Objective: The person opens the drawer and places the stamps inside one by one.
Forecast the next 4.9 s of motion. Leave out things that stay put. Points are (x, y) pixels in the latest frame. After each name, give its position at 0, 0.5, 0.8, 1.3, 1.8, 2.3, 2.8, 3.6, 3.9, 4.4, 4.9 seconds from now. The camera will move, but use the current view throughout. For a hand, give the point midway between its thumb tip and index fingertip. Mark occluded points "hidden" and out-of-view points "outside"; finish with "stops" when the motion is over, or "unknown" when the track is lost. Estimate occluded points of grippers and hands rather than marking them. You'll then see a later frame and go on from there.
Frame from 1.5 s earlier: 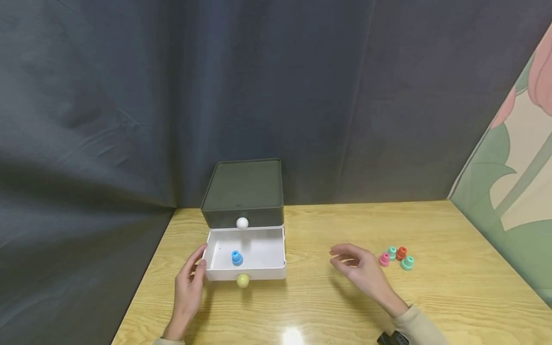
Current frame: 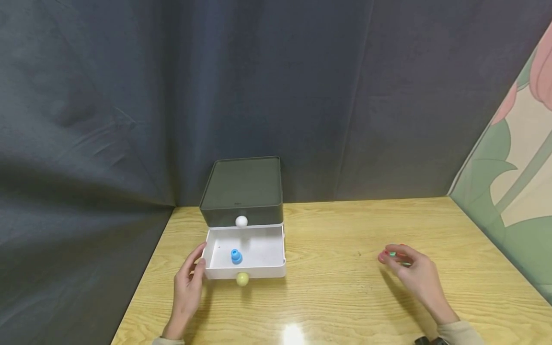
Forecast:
pink stamp: (382, 258) (382, 258) (383, 257) (382, 258) (382, 259) (381, 258) (374, 255) (368, 254) (362, 254) (346, 251) (323, 248)
right hand: (389, 252) (389, 255) (390, 255) (388, 257) (389, 257) (389, 255) (382, 253) (376, 252) (370, 253) (355, 248) (331, 246)

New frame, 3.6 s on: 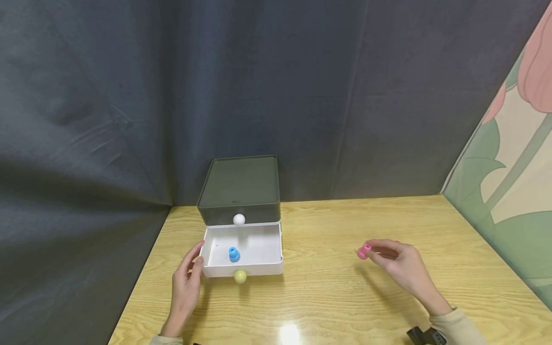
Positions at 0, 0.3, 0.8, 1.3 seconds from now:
pink stamp: (364, 251) (358, 251) (343, 248) (320, 245)
right hand: (372, 249) (366, 249) (351, 245) (328, 243)

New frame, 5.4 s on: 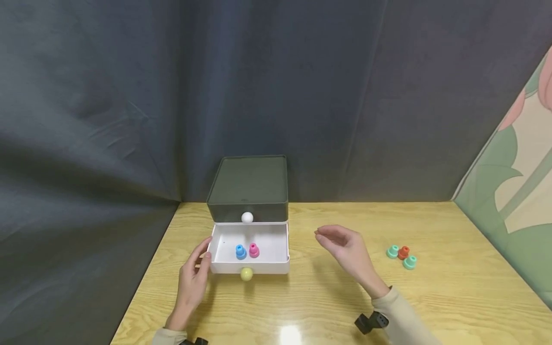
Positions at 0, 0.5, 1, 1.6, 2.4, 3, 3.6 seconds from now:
white drawer with yellow-green knob: (248, 252) (248, 252) (248, 252) (248, 251) (249, 248) (250, 241) (250, 234)
pink stamp: (254, 250) (254, 250) (254, 250) (254, 250) (256, 246) (256, 234) (256, 228)
left hand: (216, 246) (214, 246) (231, 269) (252, 277) (255, 271) (256, 256) (255, 245)
right hand: (323, 234) (357, 243) (381, 248) (383, 249) (391, 252) (393, 253) (400, 252)

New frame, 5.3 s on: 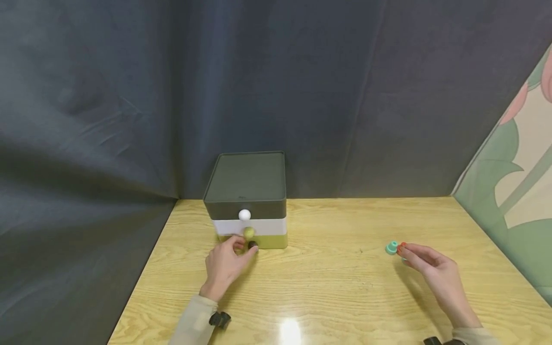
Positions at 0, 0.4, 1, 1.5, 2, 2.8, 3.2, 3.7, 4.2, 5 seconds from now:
yellow-green drawer with dark knob: (252, 241) (252, 241) (252, 242) (251, 245) (251, 250) (250, 259) stops
left hand: (258, 246) (259, 248) (259, 249) (258, 254) (257, 265) (256, 282) (254, 286) (249, 275) (223, 249) (225, 258)
right hand: (408, 248) (407, 248) (408, 250) (409, 250) (410, 250) (409, 250) (409, 251) (421, 250) (420, 252) (418, 254)

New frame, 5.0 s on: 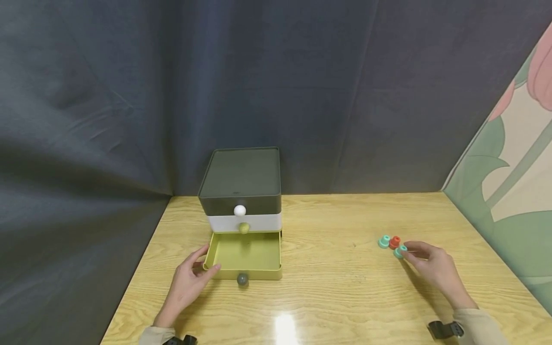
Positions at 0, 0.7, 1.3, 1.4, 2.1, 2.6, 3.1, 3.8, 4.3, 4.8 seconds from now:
teal stamp: (400, 251) (403, 252) (395, 246) (393, 245) (367, 244) (348, 245) (324, 246) (301, 250) (284, 253) (265, 256)
right hand: (410, 248) (413, 248) (404, 243) (401, 243) (375, 241) (355, 243) (332, 245) (308, 249) (290, 252) (271, 255)

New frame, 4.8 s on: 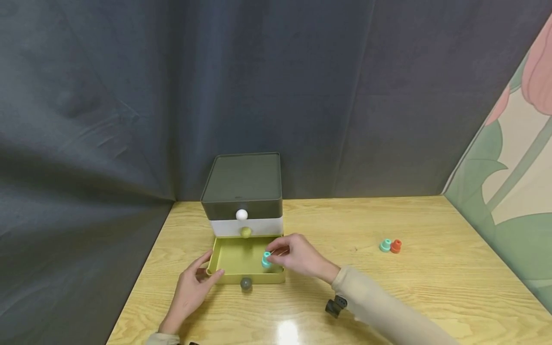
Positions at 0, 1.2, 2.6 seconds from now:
teal stamp: (267, 260) (242, 260) (243, 261)
right hand: (272, 258) (247, 258) (254, 255)

